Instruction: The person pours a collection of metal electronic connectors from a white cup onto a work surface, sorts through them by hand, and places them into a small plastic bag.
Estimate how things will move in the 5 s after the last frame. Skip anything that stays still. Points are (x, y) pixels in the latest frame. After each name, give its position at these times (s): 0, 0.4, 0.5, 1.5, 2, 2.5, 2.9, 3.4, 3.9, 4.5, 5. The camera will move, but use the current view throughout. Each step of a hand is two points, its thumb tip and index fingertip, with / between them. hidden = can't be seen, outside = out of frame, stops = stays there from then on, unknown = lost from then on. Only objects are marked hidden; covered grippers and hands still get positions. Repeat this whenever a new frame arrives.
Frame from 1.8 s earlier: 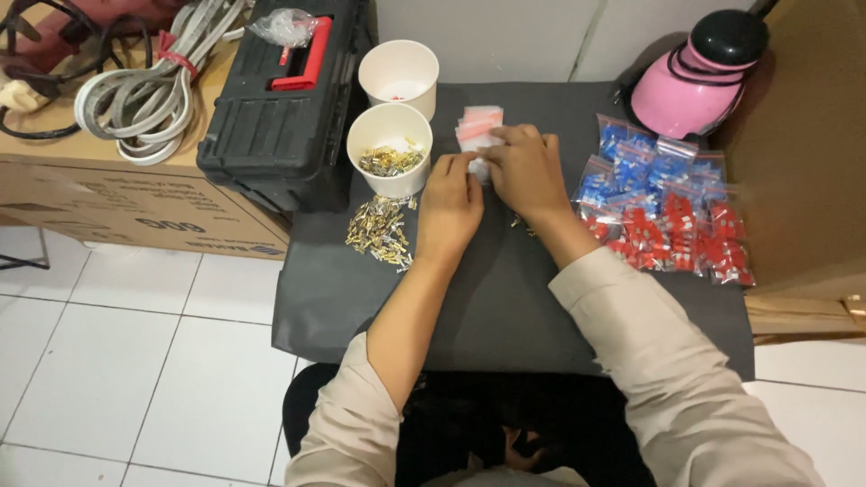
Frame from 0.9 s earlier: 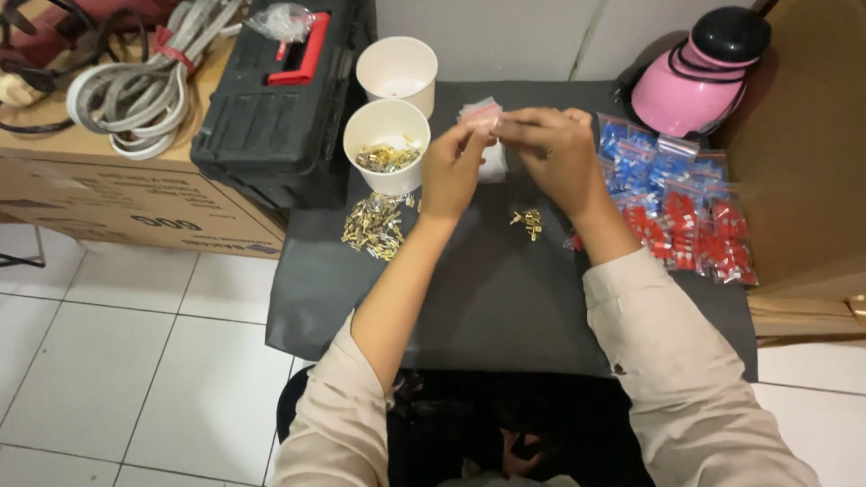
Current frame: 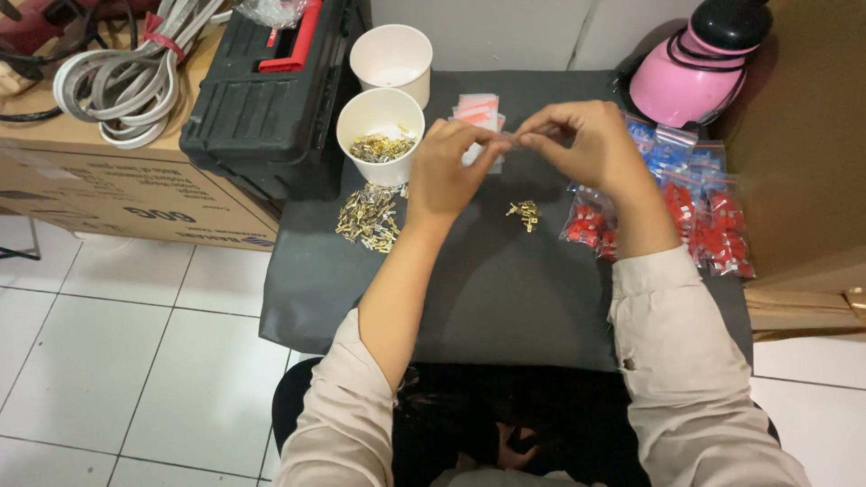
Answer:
small clear zip bag: (502, 143) (525, 162) (526, 156) (509, 143) (499, 139) (496, 141) (485, 115) (489, 116) stops
left hand: (508, 143)/(496, 138) (499, 134)/(485, 137) (499, 140)/(475, 160) (500, 143)/(491, 149) (500, 143)/(493, 146) (505, 160)/(508, 112) (501, 137)/(479, 79) (504, 134)/(485, 79) (503, 127)/(478, 75) stops
right hand: (524, 140)/(517, 134) (535, 166)/(534, 156) (534, 158)/(535, 147) (508, 133)/(520, 127) (508, 145)/(503, 131) (509, 142)/(503, 124) (536, 162)/(529, 164) (512, 201)/(503, 201) (531, 167)/(513, 173) (537, 186)/(516, 182) (541, 190)/(531, 201)

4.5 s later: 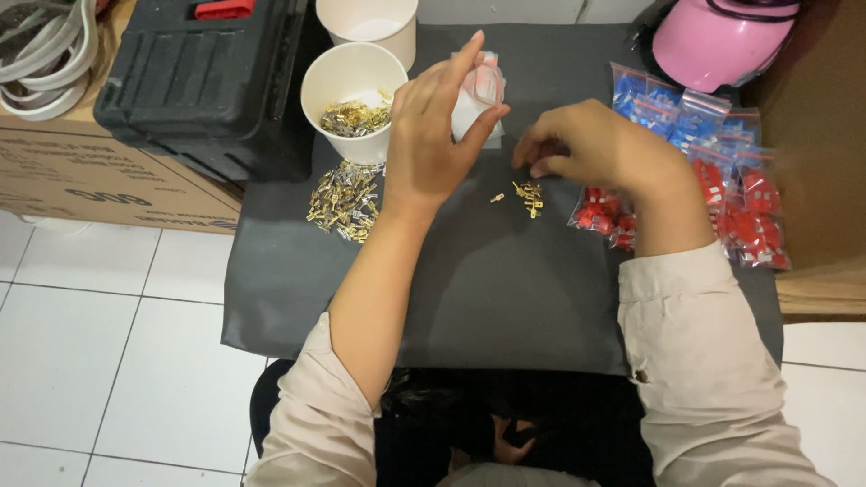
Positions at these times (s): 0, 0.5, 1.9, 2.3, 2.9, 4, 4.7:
small clear zip bag: (486, 84) (488, 85) (562, 87) (553, 82) (577, 91) (504, 88) (490, 75)
left hand: (503, 106)/(478, 40) (505, 106)/(481, 41) (575, 89)/(554, 43) (574, 89)/(549, 48) (584, 85)/(566, 51) (531, 97)/(483, 64) (513, 85)/(472, 37)
right hand: (540, 172)/(517, 167) (544, 176)/(533, 188) (497, 145)/(495, 95) (483, 54)/(508, 34) (395, 218)/(372, 214) (398, 210)/(397, 215) (546, 164)/(534, 172)

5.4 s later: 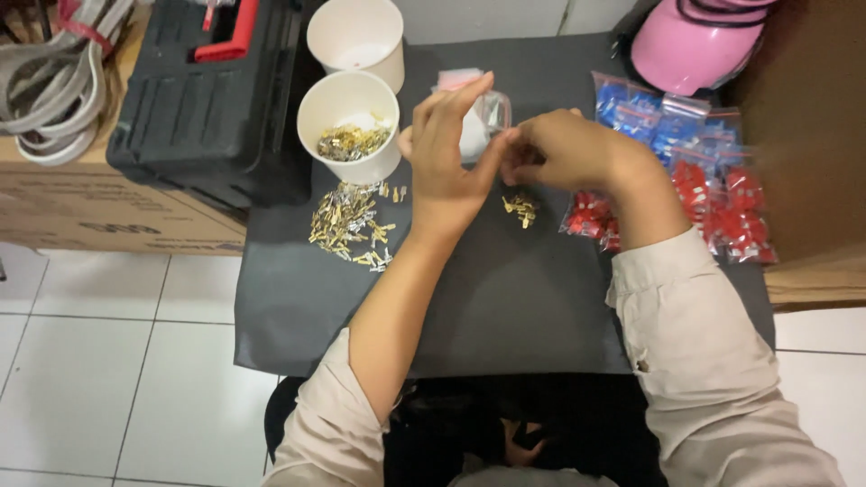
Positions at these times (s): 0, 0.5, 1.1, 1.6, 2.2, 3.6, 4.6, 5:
small clear zip bag: (492, 112) (470, 109) (481, 58) (500, 148) (508, 156) (467, 148) (518, 168) (512, 166)
left hand: (509, 128)/(488, 82) (496, 122)/(463, 75) (519, 31)/outside (530, 162)/(501, 102) (534, 173)/(513, 126) (485, 145)/(453, 118) (538, 187)/(526, 141) (529, 180)/(524, 139)
right hand: (510, 179)/(516, 178) (567, 83)/(556, 74) outside (543, 120)/(548, 108) (525, 139)/(528, 133) (523, 222)/(521, 219) (534, 149)/(532, 135) (531, 152)/(523, 153)

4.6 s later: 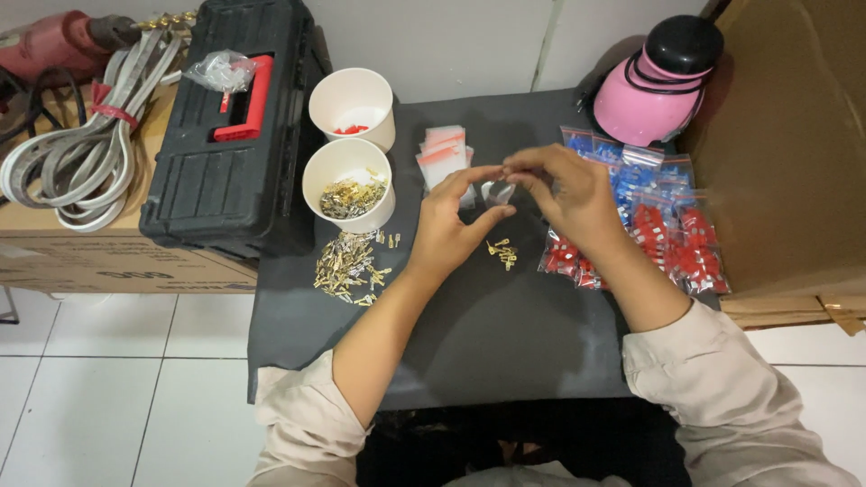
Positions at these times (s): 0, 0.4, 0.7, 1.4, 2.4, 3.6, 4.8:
small clear zip bag: (495, 192) (490, 190) (488, 187) (475, 174) (481, 188) (476, 175) (477, 174)
left hand: (515, 209)/(501, 168) (506, 202)/(500, 166) (498, 194)/(495, 159) (491, 186)/(476, 147) (500, 198)/(487, 156) (494, 187)/(477, 149) (493, 189)/(478, 151)
right hand: (509, 175)/(506, 163) (506, 177)/(499, 179) (528, 157)/(512, 158) (493, 257)/(496, 242) (495, 176)/(491, 172) (508, 242)/(505, 239) (512, 241)/(504, 235)

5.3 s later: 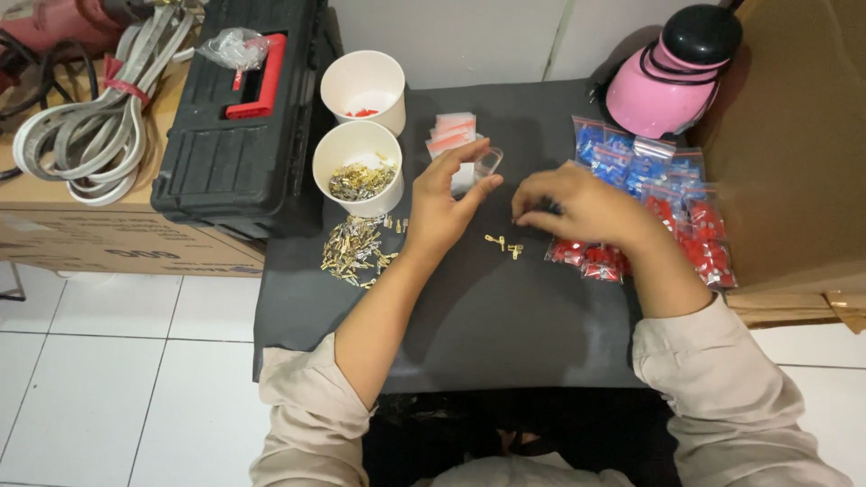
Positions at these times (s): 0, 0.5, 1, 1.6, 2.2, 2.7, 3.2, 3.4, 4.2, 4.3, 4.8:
small clear zip bag: (486, 162) (496, 179) (486, 164) (488, 167) (488, 166) (485, 167) (494, 181) (493, 182) (486, 164) (485, 162) (504, 183)
gold metal connector: (491, 239) (491, 239) (491, 239) (514, 161) hidden hidden hidden hidden hidden hidden hidden
gold metal connector: (502, 242) (502, 242) (502, 242) (502, 242) (502, 242) (503, 239) (507, 171) hidden hidden hidden hidden
gold metal connector: (516, 253) (516, 253) (516, 253) (516, 253) (516, 253) (516, 253) (516, 253) (516, 253) (519, 241) (509, 227) (513, 164)
left hand: (501, 178)/(487, 138) (514, 194)/(508, 151) (499, 178)/(488, 139) (500, 181)/(492, 142) (502, 179)/(491, 140) (499, 179)/(488, 139) (510, 193)/(505, 152) (510, 195)/(506, 153) (499, 178)/(487, 139) (499, 177)/(487, 137) (516, 201)/(510, 161)
right hand: (519, 222)/(516, 213) (524, 169)/(519, 164) (500, 242)/(500, 227) (522, 172)/(522, 166) (511, 203)/(507, 198) (502, 234)/(503, 233) (521, 166)/(511, 165) (516, 168)/(504, 169) (507, 240)/(511, 236) (508, 227)/(507, 221) (514, 163)/(514, 158)

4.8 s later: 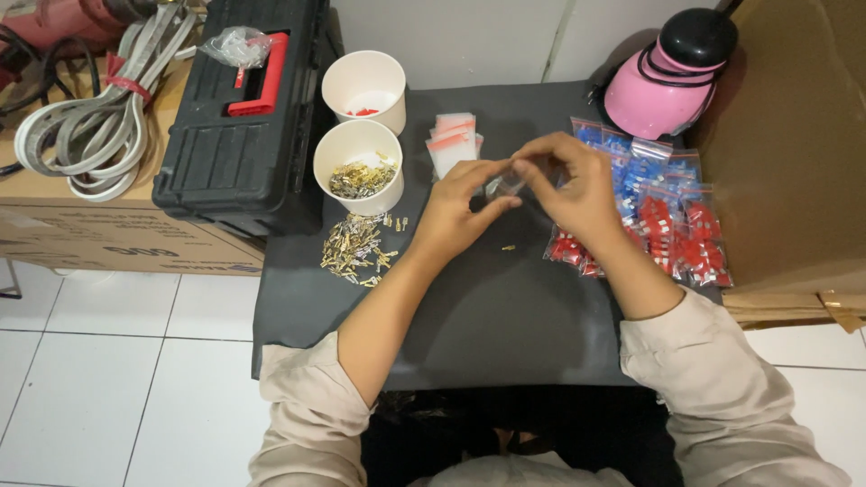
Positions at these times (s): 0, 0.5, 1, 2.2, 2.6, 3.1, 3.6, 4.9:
small clear zip bag: (505, 183) (502, 177) (477, 156) (508, 183) (503, 180) (500, 178) (502, 181) (596, 158)
left hand: (517, 200)/(511, 161) (514, 195)/(509, 157) (490, 168)/(480, 134) (520, 186)/(527, 158) (496, 169)/(514, 151) (489, 168)/(487, 166) (503, 173)/(501, 172) (577, 180)/(572, 139)
right hand: (515, 163)/(516, 158) (518, 161)/(520, 155) (505, 224)/(505, 214) (510, 175)/(512, 166) (509, 172)/(514, 147) (516, 170)/(517, 165) (514, 171)/(512, 171) (607, 114)/(593, 93)

